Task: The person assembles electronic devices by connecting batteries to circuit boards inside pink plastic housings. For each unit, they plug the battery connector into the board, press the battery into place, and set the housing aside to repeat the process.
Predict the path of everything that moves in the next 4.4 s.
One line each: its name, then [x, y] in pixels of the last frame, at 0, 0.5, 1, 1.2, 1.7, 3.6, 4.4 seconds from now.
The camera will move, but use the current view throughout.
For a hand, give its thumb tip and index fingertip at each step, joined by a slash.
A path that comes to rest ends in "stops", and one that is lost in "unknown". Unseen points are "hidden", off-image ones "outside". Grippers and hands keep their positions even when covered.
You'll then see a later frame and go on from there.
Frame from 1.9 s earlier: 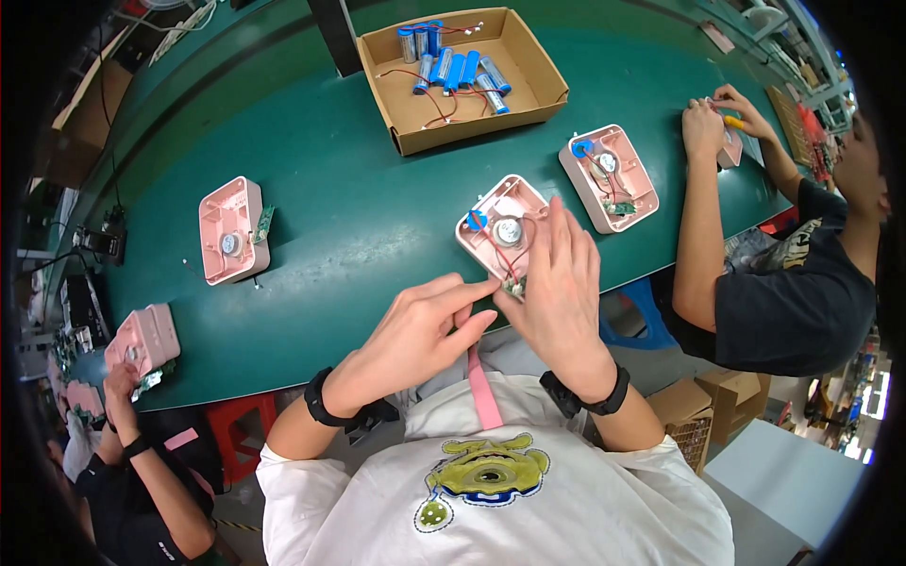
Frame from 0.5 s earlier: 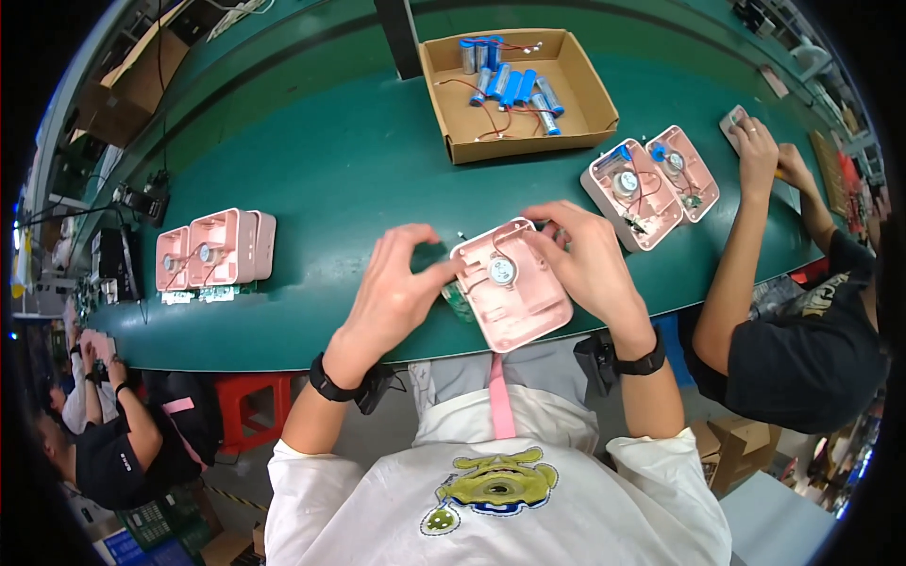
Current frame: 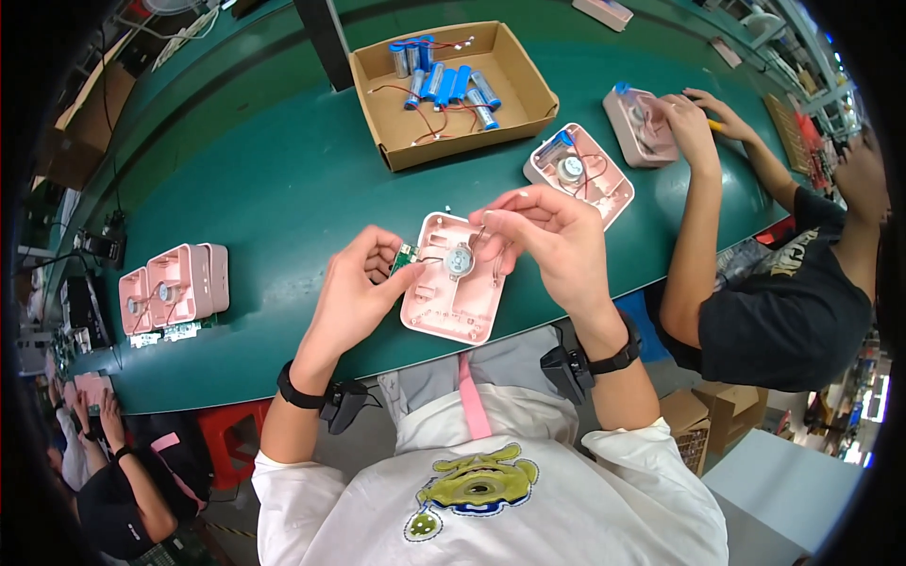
blue battery with wire connector: hidden hidden hidden hidden hidden [531, 115] [467, 167]
green circuit board: [403, 259] [418, 245] stops
left hand: [420, 269]/[402, 255] [432, 258]/[416, 244] [430, 255]/[422, 240] [430, 256]/[425, 242] [434, 257]/[427, 242] [431, 248]/[420, 239] [430, 253]/[417, 245]
right hand: [500, 212]/[488, 208] [510, 206]/[487, 203] [461, 242]/[462, 249] [448, 250]/[454, 253] [454, 244]/[461, 245] [529, 102]/[534, 99] [483, 84]/[474, 95]

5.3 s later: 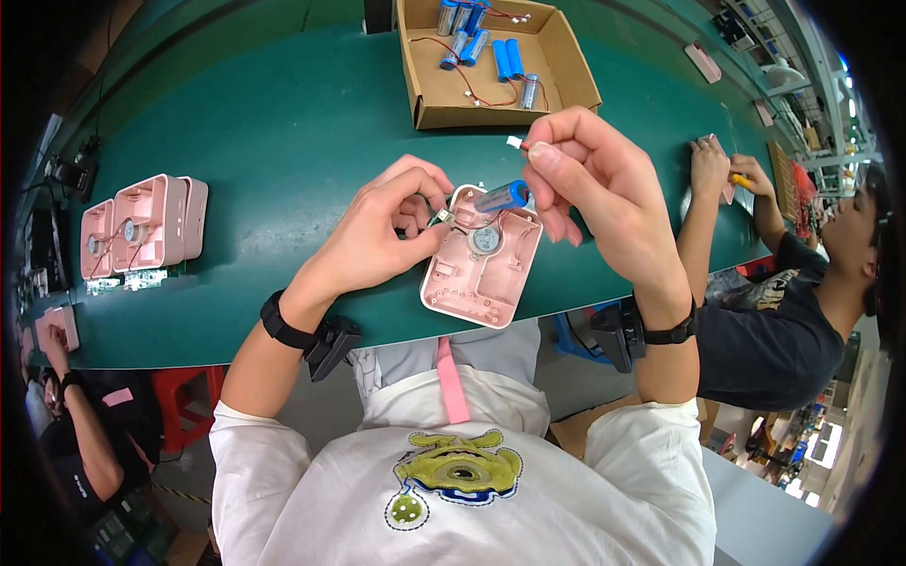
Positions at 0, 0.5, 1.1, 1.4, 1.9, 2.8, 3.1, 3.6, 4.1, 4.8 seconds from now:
pink plastic housing with speaker: [481, 258] [481, 258] [481, 258] [481, 258] [481, 258] [488, 227] [521, 201] [577, 167] [625, 163] [625, 163]
pink plastic housing with speaker: [146, 222] [146, 222] [146, 222] [146, 222] [146, 222] [146, 222] [146, 222] [146, 222] [246, 201] [477, 229]
pink plastic housing with speaker: [194, 219] [194, 219] [194, 219] [194, 219] [194, 219] [194, 219] [194, 219] [194, 219] [297, 204] [367, 199]
stack of pink plastic housings: [96, 241] [96, 241] [96, 241] [96, 241] [96, 241] [96, 241] [96, 241] [116, 238] [165, 216] [228, 195]
blue battery with wire connector: [501, 197] [482, 215] hidden hidden hidden [483, 208] [504, 191] [565, 158] [613, 146] [613, 146]
green circuit board: [439, 218] [441, 217] [444, 220] [443, 219] [440, 228] [471, 269] [502, 254] [565, 222] [629, 190] [629, 190]
green circuit board: [144, 279] [144, 279] [144, 279] [144, 279] [144, 279] [144, 279] [144, 279] [144, 279] [239, 270] [428, 333]
left hand: [438, 232]/[434, 214] [440, 230]/[433, 213] [444, 227]/[430, 220] [444, 229]/[431, 222] [442, 234]/[437, 229] [439, 318]/[448, 283] [241, 286]/[233, 262] [105, 234]/[116, 227] [146, 215]/[159, 204] [97, 259]/[79, 243]
right hand: [531, 148]/[518, 149] [499, 179]/[499, 181] [471, 222]/[472, 228] [470, 223]/[471, 225] [473, 222]/[468, 226] [455, 287]/[514, 215] [520, 250]/[545, 199] [570, 192]/[596, 153] [389, 271]/[387, 174] [457, 309]/[524, 232]

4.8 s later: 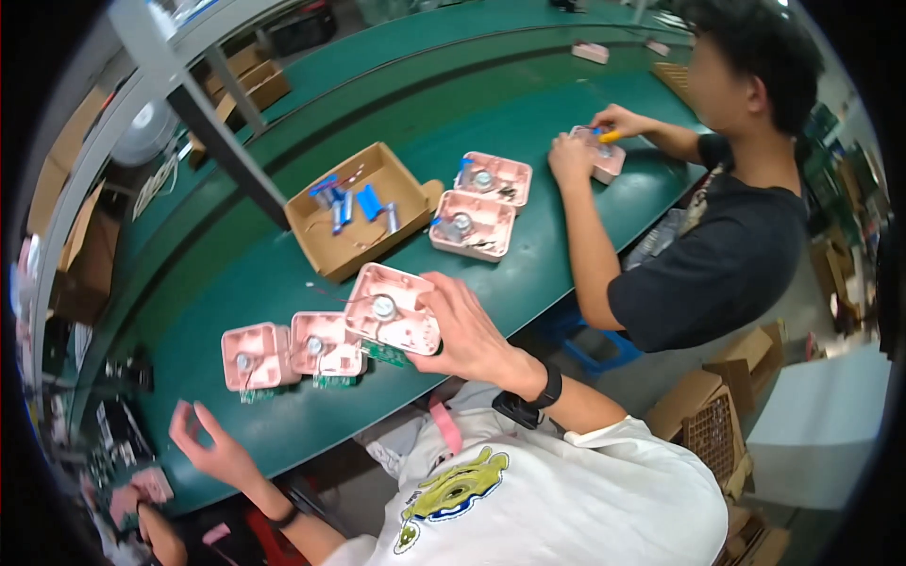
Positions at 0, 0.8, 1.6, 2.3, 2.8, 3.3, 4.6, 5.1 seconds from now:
pink plastic housing with speaker: [392, 308] [444, 307] stops
green circuit board: [384, 352] hidden [418, 305] [416, 299] [420, 302] [418, 300] [420, 310] [422, 311]
left hand: [213, 393]/[195, 388] [440, 317]/[418, 308] [430, 310]/[415, 302] [422, 309]/[413, 299] [426, 308]/[418, 298] [424, 308]/[417, 301] stops
right hand: [416, 350]/[421, 298] [426, 274]/[423, 254] [440, 266]/[436, 264] [444, 295]/[445, 293] [437, 294]/[438, 292] [436, 297]/[434, 294] [442, 300]/[439, 295] [442, 304]/[439, 298]

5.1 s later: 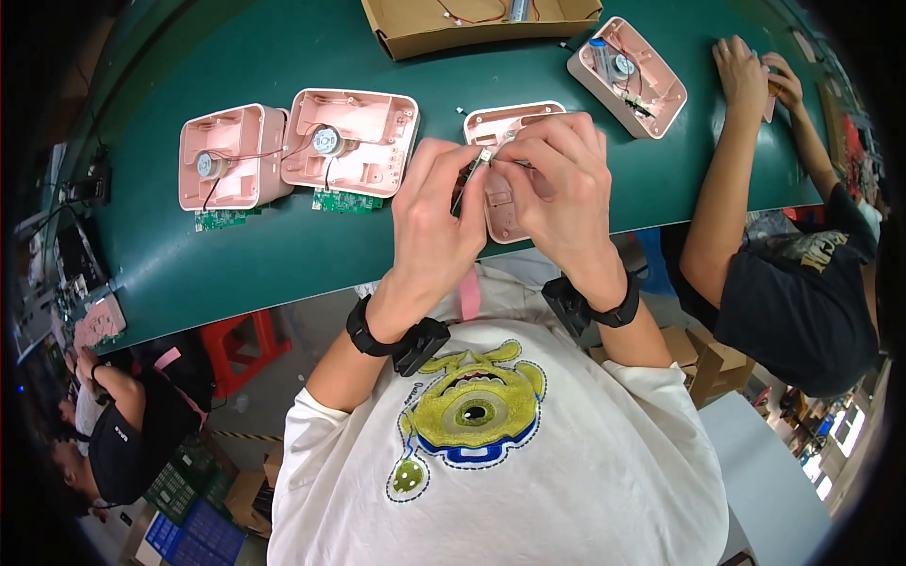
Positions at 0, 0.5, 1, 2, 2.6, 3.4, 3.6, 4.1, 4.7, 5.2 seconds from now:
pink plastic housing with speaker: [515, 170] [515, 170] [515, 170] [515, 170] [515, 170] [515, 170] [515, 170] [515, 170] [540, 160] [592, 105]
blue battery with wire connector: outside outside outside [561, 90] [540, 121] [526, 115] [525, 117] [516, 121] [528, 119] [569, 81]
green circuit board: [471, 170] [466, 163] [468, 160] [472, 155] [478, 152] [483, 151] [486, 155] [494, 165] [526, 198] [572, 162]
left hand: [480, 170]/[478, 151] [469, 165]/[472, 147] [485, 163]/[484, 146] [471, 160]/[471, 141] [471, 162]/[473, 142] [479, 158]/[475, 141] [481, 159]/[479, 145] [490, 163]/[493, 147] [495, 199]/[494, 178] [354, 198]/[345, 178]
right hand: [507, 164]/[508, 154] [528, 138]/[517, 118] [558, 24]/[541, 22] [584, 10]/[571, 1] [564, 63]/[538, 52] [515, 151]/[514, 144] [513, 156]/[515, 148] [514, 156]/[518, 153] [519, 221]/[546, 148] [587, 155]/[606, 101]

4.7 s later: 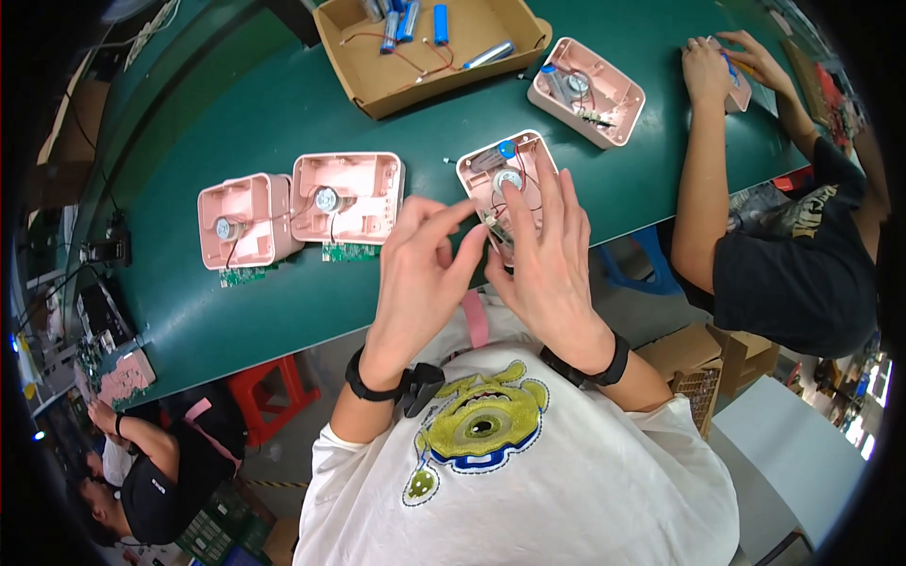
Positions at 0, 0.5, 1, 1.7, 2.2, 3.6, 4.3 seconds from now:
pink plastic housing with speaker: [511, 191] [550, 129] [536, 121] stops
pink plastic housing with speaker: [347, 198] [349, 197] [377, 198] [393, 233] [394, 225] [443, 220] [443, 220]
blue battery with wire connector: [493, 156] [526, 111] [531, 85] stops
green circuit board: [495, 229] [536, 188] [575, 148] stops
green circuit board: [350, 252] [350, 252] [348, 254] [336, 275] [336, 275] [389, 215] [395, 213]
left hand: [477, 233]/[473, 215] [354, 249]/[344, 233] [414, 262]/[412, 248] [288, 239]/[272, 226] [305, 255]/[286, 248] [418, 221]/[399, 199] [417, 221]/[402, 200]
right hand: [504, 249]/[514, 179] [559, 176]/[565, 121] [473, 224]/[458, 174] [374, 196]/[358, 188] [388, 170]/[377, 165] [433, 211]/[434, 204] [432, 196]/[436, 190]

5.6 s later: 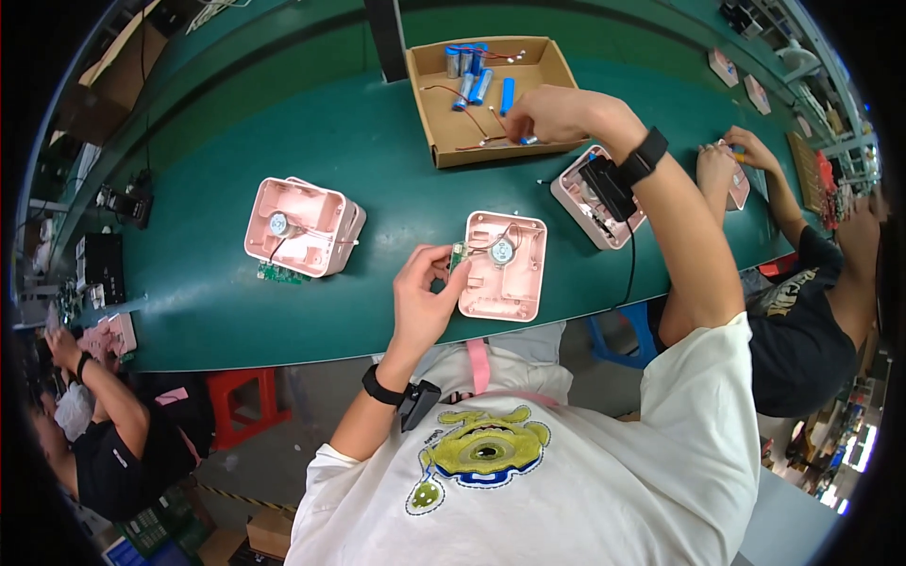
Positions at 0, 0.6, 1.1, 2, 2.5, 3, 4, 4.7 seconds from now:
pink plastic housing with speaker: [503, 266] [503, 266] [503, 266] [503, 266] [503, 266] [503, 266] [503, 266] [526, 237]
blue battery with wire connector: [510, 141] [505, 151] [550, 207] [516, 231] hidden hidden [494, 227] [497, 234]
green circuit board: [459, 258] [458, 254] [457, 255] [472, 264] [465, 268] [464, 256] [467, 261] [519, 281]
left hand: [465, 266]/[454, 251] [466, 265]/[458, 253] [465, 266]/[458, 254] [467, 272]/[464, 253] [466, 272]/[461, 255] [470, 263]/[463, 250] [471, 264]/[465, 251] [437, 292]/[439, 275]
right hand: [537, 133]/[515, 136] [502, 134]/[490, 127] [530, 118]/[518, 114] [508, 187]/[500, 183] [477, 218]/[475, 212] [488, 253]/[490, 242] [488, 260]/[490, 245] [518, 294]/[537, 237]

